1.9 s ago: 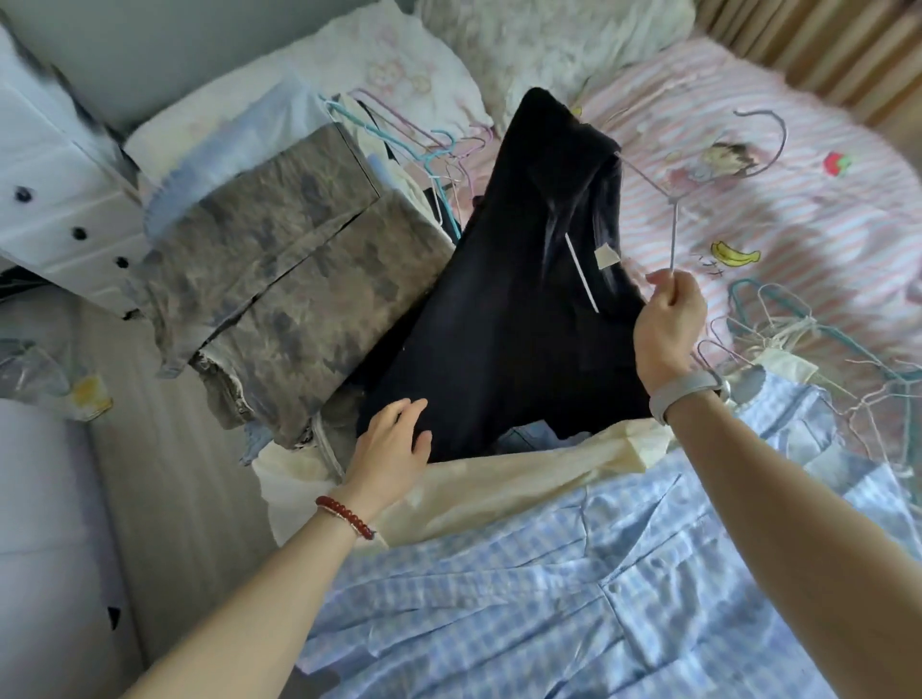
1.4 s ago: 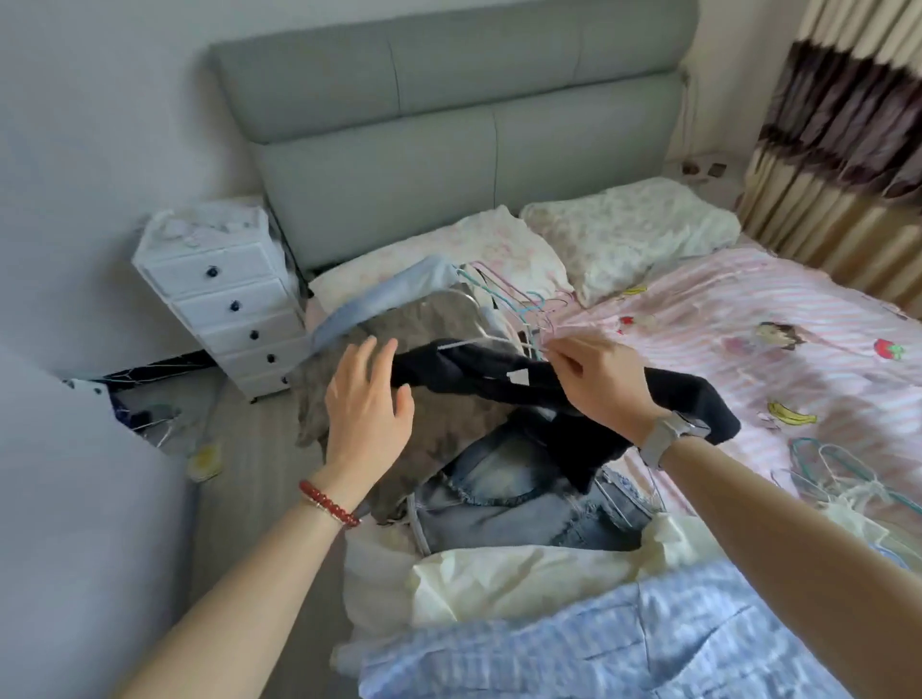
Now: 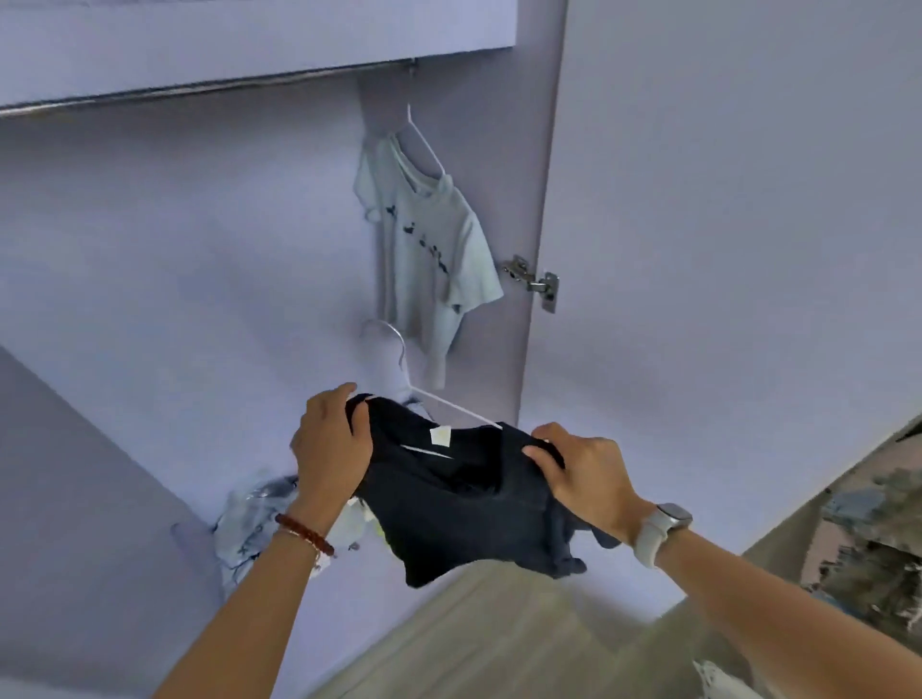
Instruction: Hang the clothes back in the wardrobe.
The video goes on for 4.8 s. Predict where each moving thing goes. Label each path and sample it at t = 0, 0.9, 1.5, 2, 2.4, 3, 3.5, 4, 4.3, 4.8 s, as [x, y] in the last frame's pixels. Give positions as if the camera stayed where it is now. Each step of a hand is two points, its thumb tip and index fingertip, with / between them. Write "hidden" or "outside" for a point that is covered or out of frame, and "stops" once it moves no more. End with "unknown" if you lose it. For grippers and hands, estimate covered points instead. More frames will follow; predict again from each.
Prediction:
black top on hanger: [468, 497] [427, 265] [431, 253] [431, 253] hidden hidden hidden hidden hidden hidden
left hand: [357, 401]/[351, 382] [312, 113]/[280, 37] [344, 171]/[311, 106] [601, 525]/[595, 495] outside outside outside outside outside outside
right hand: [529, 443]/[534, 439] [442, 178]/[444, 180] [464, 234]/[465, 200] [699, 561]/[700, 520] outside outside outside outside outside outside

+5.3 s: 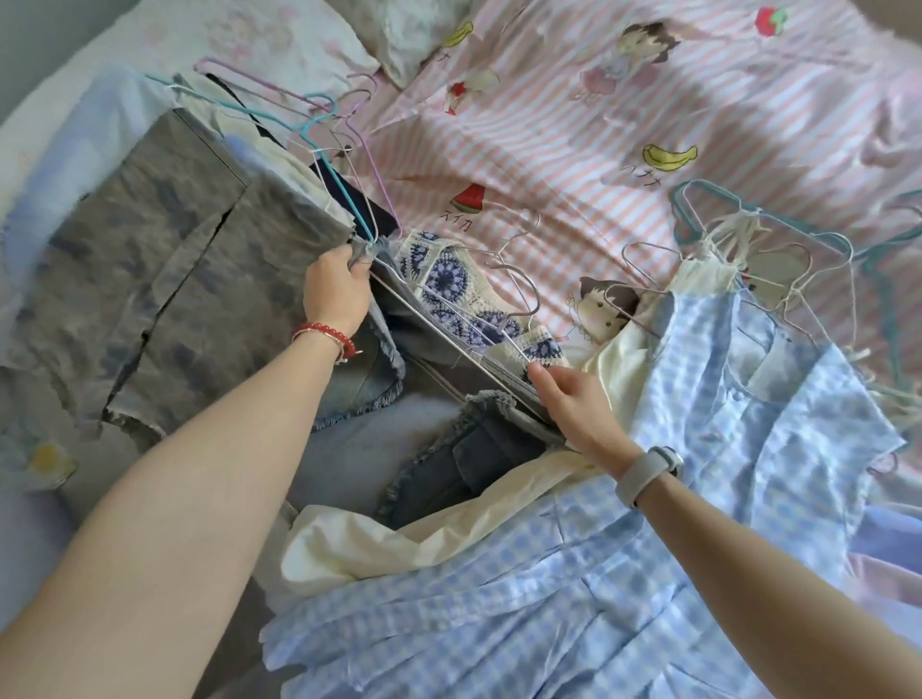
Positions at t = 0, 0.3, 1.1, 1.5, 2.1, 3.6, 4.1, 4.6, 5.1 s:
frayed denim jacket on hanger: [418, 411] [404, 431] [218, 544] outside hidden outside hidden outside outside
left hand: [360, 256]/[352, 283] [356, 341]/[336, 363] outside unknown
right hand: [527, 363]/[554, 403] [489, 371]/[488, 391] [165, 377]/[186, 416] unknown

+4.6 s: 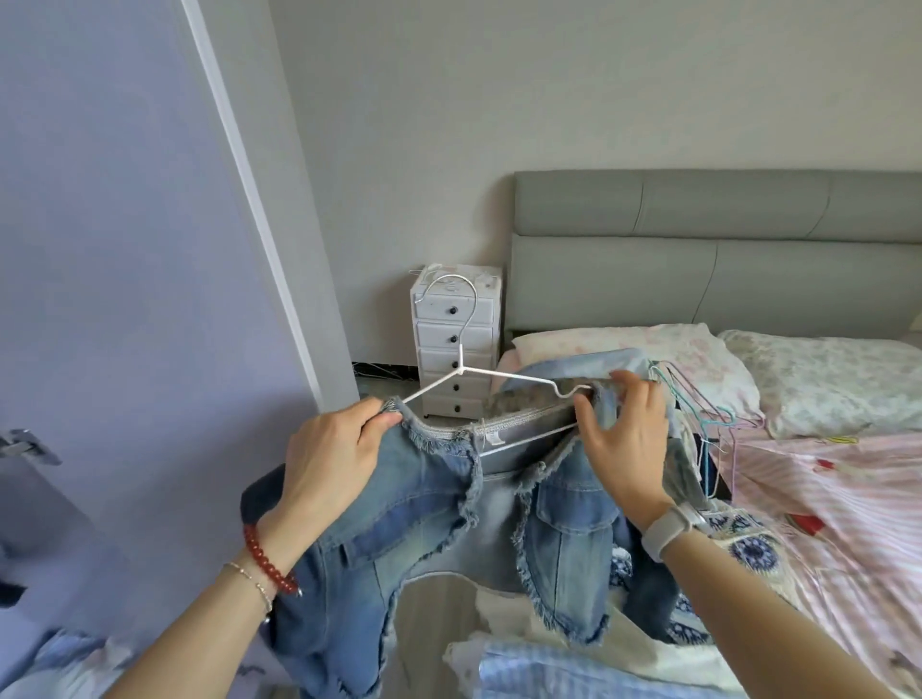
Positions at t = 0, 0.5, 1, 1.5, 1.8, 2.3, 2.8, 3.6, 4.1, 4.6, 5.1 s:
frayed denim jacket on hanger: [468, 519] [353, 602] [166, 694] outside outside outside outside outside outside stops
left hand: [394, 410]/[374, 445] [239, 538]/[211, 561] outside outside outside unknown
right hand: [576, 396]/[609, 375] [491, 419]/[478, 411] [192, 569]/[158, 567] outside outside outside outside outside outside [292, 593]/[287, 560] [702, 611]/[701, 593]

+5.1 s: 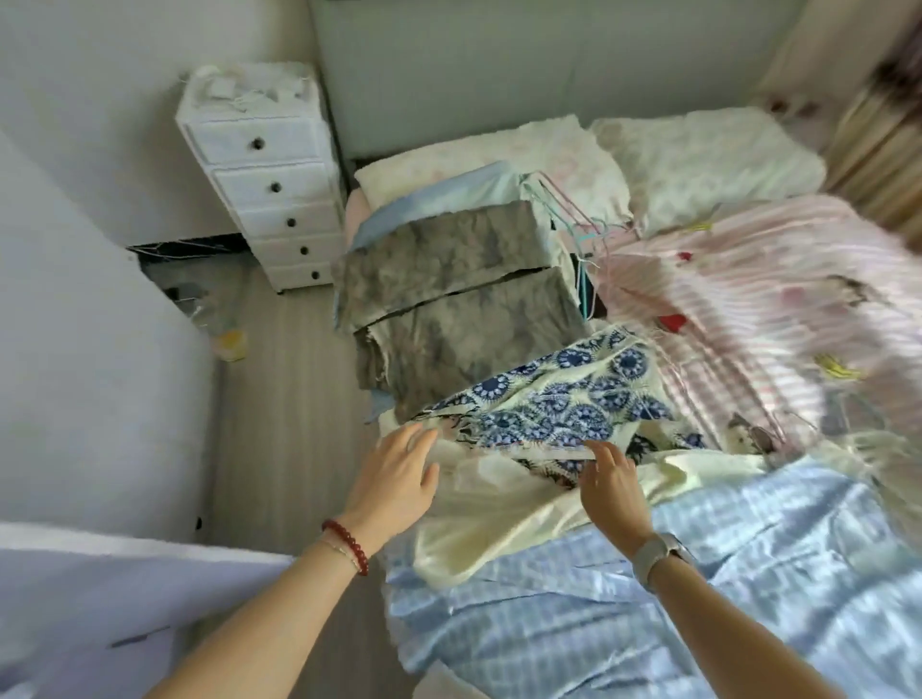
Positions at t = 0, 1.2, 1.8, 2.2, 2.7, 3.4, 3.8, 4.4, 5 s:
blue and cream crochet cardigan on hanger: [555, 404] [562, 404] [556, 403] [553, 423] [544, 481] [342, 671] outside outside hidden
left hand: [437, 455]/[437, 419] [541, 395]/[539, 407] [517, 401]/[515, 419] [486, 437]/[475, 462] [453, 595]/[453, 580] outside outside unknown
right hand: [591, 467]/[588, 444] [674, 348]/[658, 363] [684, 403]/[668, 423] [686, 436]/[668, 467] [711, 577]/[702, 635] outside outside unknown

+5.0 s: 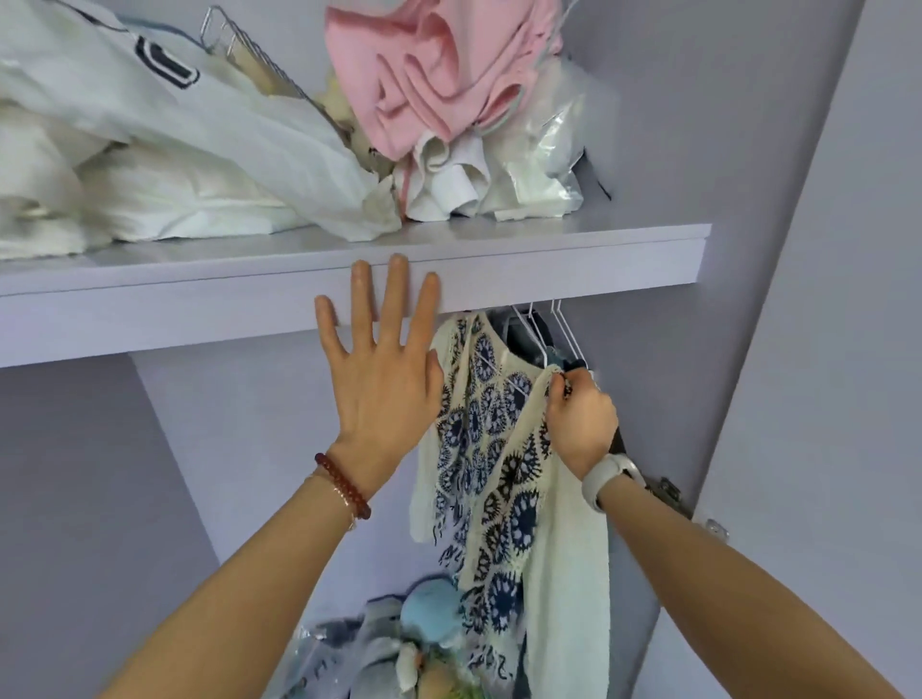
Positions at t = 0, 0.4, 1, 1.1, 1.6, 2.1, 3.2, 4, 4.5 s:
blue and cream crochet cardigan on hanger: [504, 483] [504, 486] [524, 483] stops
left hand: [424, 345]/[422, 274] [421, 343]/[425, 275] [619, 616]/[631, 552] outside/[710, 670] unknown
right hand: [560, 372]/[565, 385] [532, 392]/[538, 400] [727, 691]/[732, 635] outside unknown

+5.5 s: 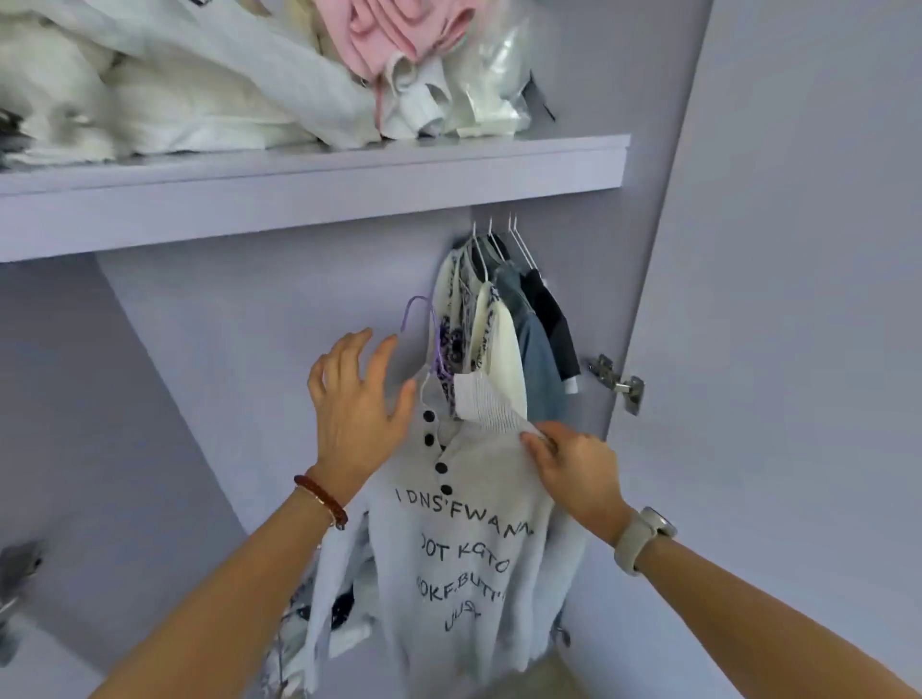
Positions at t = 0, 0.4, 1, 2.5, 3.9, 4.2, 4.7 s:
grey lettered sweater on hanger: [461, 533] [406, 429] [466, 363] hidden hidden hidden hidden
left hand: [408, 377]/[389, 342] [360, 251]/[351, 184] [372, 247]/[350, 185] unknown
right hand: [526, 430]/[531, 435] [476, 317]/[480, 339] [471, 309]/[472, 312] unknown

